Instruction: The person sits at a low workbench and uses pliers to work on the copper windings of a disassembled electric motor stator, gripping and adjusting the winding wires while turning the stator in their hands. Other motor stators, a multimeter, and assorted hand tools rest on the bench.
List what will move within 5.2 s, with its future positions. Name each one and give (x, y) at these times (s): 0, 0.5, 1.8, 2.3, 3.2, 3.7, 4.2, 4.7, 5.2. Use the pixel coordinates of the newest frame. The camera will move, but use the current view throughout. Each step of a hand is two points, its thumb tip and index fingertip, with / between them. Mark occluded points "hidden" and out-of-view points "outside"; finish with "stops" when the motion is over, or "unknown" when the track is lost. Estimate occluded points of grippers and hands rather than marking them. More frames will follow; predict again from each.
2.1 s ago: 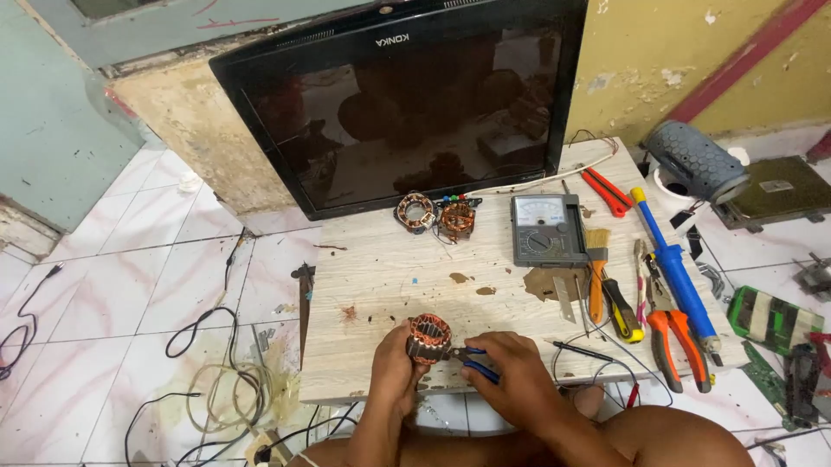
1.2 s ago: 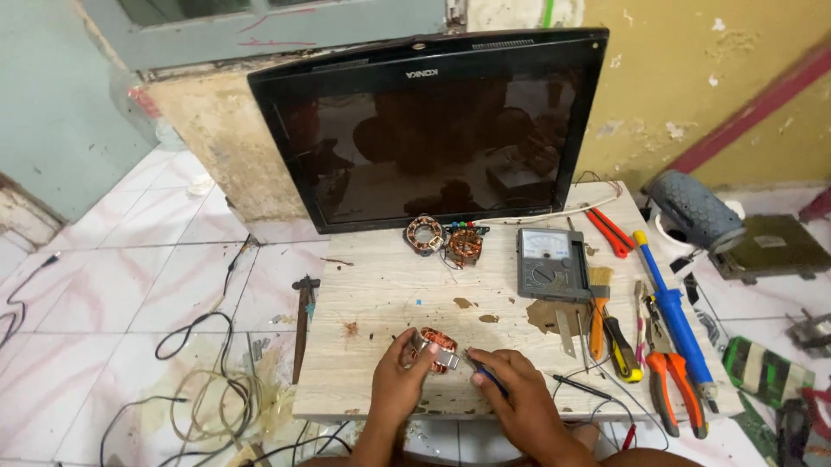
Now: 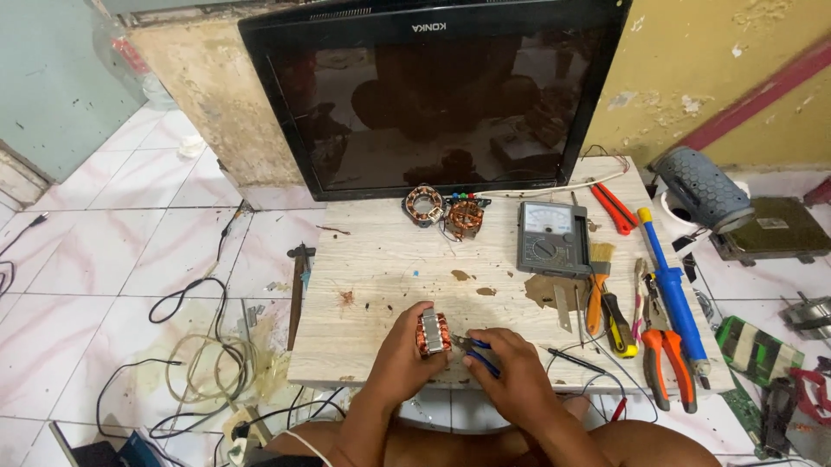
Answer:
small blue-handled cutting pliers: (475, 350) (471, 349) (479, 350) (494, 338) (479, 351) stops
left hand: (448, 360)/(431, 304) (447, 356)/(429, 303) (453, 356)/(436, 302) (462, 359)/(441, 304) (454, 354)/(435, 301) (454, 353)/(437, 301) (447, 355)/(440, 316) stops
right hand: (469, 365)/(470, 337) (463, 361)/(465, 336) (468, 361)/(471, 339) (481, 347)/(484, 327) (468, 360)/(472, 338) stops

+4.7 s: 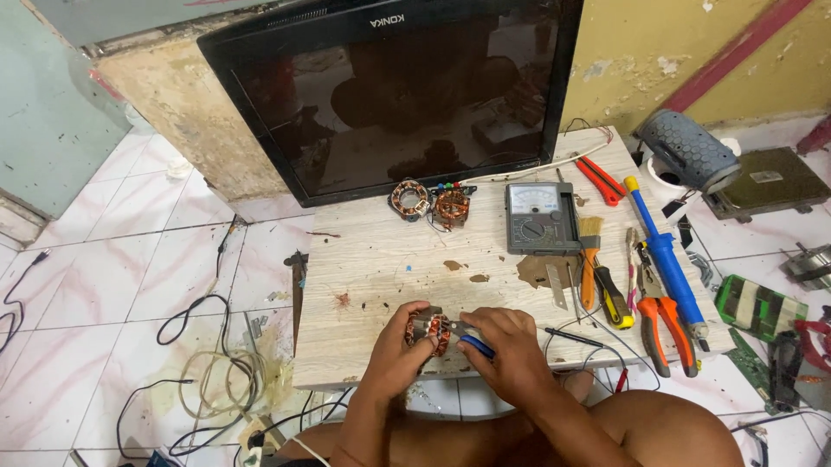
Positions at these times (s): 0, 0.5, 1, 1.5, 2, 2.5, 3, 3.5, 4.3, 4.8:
copper-wound motor stator: (430, 331) (430, 332) (432, 332) (437, 330) (438, 333) (438, 335) (444, 337) (447, 335) (432, 333) (431, 339)
small blue-handled cutting pliers: (471, 339) (470, 338) (472, 358) (478, 339) (476, 336) (474, 339) (483, 341) (506, 319) (489, 341) (470, 360)
left hand: (430, 342)/(430, 307) (431, 346)/(432, 308) (432, 352)/(436, 307) (444, 349)/(437, 303) (447, 345)/(443, 316) (448, 348)/(444, 316) (452, 351)/(454, 320) (453, 353)/(449, 307) (436, 350)/(429, 327) (438, 357)/(430, 330)
right hand: (460, 350)/(462, 318) (461, 351)/(461, 319) (472, 340)/(465, 359) (470, 349)/(469, 331) (465, 347)/(467, 322) (465, 352)/(463, 326) (477, 352)/(477, 335) (494, 332)/(499, 310) (480, 354)/(476, 325) (455, 365)/(453, 337)

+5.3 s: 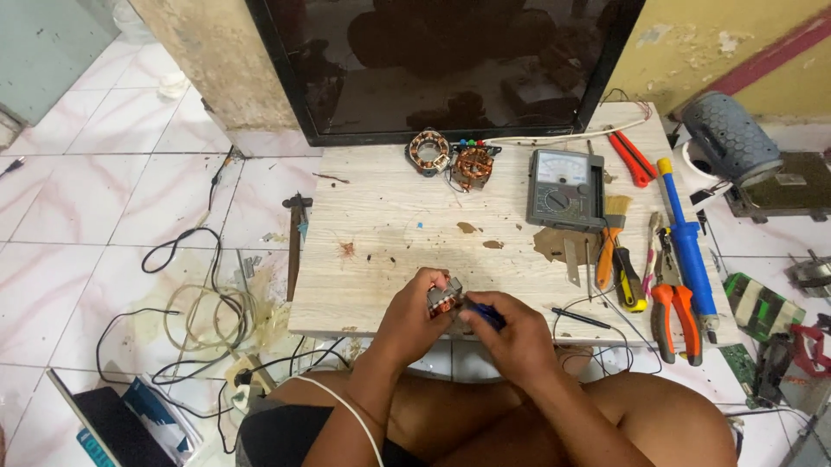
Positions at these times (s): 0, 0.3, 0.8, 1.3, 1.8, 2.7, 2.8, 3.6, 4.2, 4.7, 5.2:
small blue-handled cutting pliers: (482, 311) (493, 315) (484, 320) (482, 322) (502, 310) (486, 323) (485, 323) (476, 330) (485, 324) stops
left hand: (453, 318)/(443, 292) (449, 317)/(441, 292) (447, 315)/(442, 289) (447, 319)/(445, 292) (462, 319)/(440, 273) (447, 316)/(450, 280) (447, 315)/(451, 280) (441, 305)/(449, 274) (444, 310)/(452, 277) (442, 307)/(451, 274) (437, 304)/(455, 279)
right hand: (466, 319)/(469, 298) (480, 326)/(486, 297) (475, 332)/(472, 299) (475, 333)/(470, 304) (489, 324)/(495, 294) (481, 334)/(475, 301) (480, 335)/(474, 303) (481, 317)/(466, 322) (476, 332)/(476, 302) (473, 329)/(474, 307) (468, 327)/(463, 315)

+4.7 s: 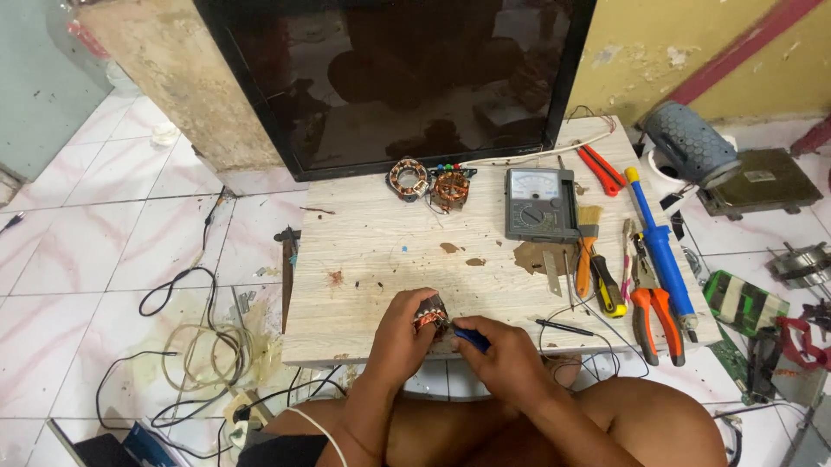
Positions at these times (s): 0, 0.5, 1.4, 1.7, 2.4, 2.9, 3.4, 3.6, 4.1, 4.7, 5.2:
copper-wound motor stator: (431, 314) (433, 320) (427, 310) (431, 314) (446, 319) (436, 331) (431, 315) (433, 313) (436, 314) (427, 317) (435, 315)
small blue-handled cutting pliers: (469, 336) (470, 336) (478, 329) (484, 325) (483, 300) (479, 321) (473, 318) (472, 317) (475, 316) (483, 316) (477, 322)
left hand: (430, 328)/(436, 295) (425, 325)/(440, 299) (416, 304)/(423, 282) (420, 313)/(432, 293) (447, 326)/(448, 315) (429, 342)/(443, 346) (439, 328)/(434, 330) (433, 323)/(434, 324) (420, 308)/(426, 308) (447, 328)/(438, 306) (460, 338)/(439, 290)
right hand: (460, 347)/(460, 325) (456, 345)/(451, 335) (468, 345)/(472, 317) (469, 340)/(475, 313) (465, 306)/(476, 288) (459, 337)/(462, 308) (449, 331)/(460, 304) (452, 330)/(459, 305) (459, 328)/(461, 311) (476, 326)/(476, 307) (471, 334)/(475, 317)

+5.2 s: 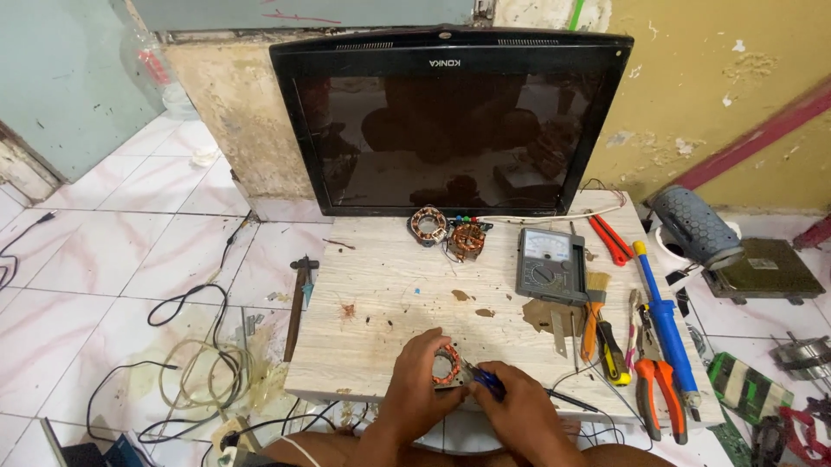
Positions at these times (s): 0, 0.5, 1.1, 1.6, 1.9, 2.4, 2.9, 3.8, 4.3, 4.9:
left hand: (466, 391)/(450, 340) (467, 391)/(451, 338) (464, 387)/(452, 346) (459, 383)/(444, 362) (462, 387)/(447, 362) (470, 397)/(454, 360) (471, 395)/(455, 352) (484, 383)/(460, 349) (469, 393)/(448, 350) (474, 388)/(452, 353)
right hand: (476, 389)/(481, 372) (477, 390)/(481, 378) (465, 394)/(463, 375) (472, 397)/(473, 364) (477, 400)/(476, 365) (473, 400)/(474, 367) (476, 401)/(476, 368) (481, 392)/(479, 372) (473, 399)/(479, 363) (476, 387)/(480, 372)

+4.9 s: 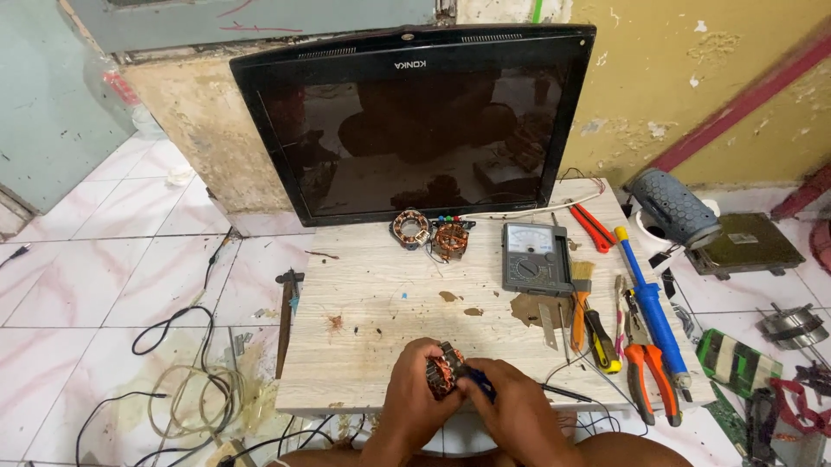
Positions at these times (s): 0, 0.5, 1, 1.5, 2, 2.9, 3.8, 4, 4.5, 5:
copper-wound motor stator: (444, 371) (439, 361) (436, 358) (438, 361) (437, 359) (436, 361) (433, 362) (433, 364) stops
small blue-handled cutting pliers: (478, 380) (479, 371) (474, 360) (472, 375) (459, 387) (459, 387) (474, 376) (476, 381) (464, 381) (460, 383)
left hand: (465, 388)/(441, 354) (458, 375)/(425, 348) (429, 382)/(427, 357) (425, 372)/(429, 369) (421, 365)/(424, 364) (422, 375)/(430, 357) (421, 380)/(427, 368) (421, 384)/(428, 371) (416, 363)/(415, 351) (420, 373)/(419, 355)
right hand: (466, 386)/(470, 370) (461, 383)/(467, 363) (467, 373)/(466, 357) (464, 383)/(464, 357) (453, 399)/(455, 364) (451, 395)/(454, 367) (463, 390)/(468, 367) (465, 394)/(468, 370) (452, 395)/(459, 369) (451, 391)/(458, 363)

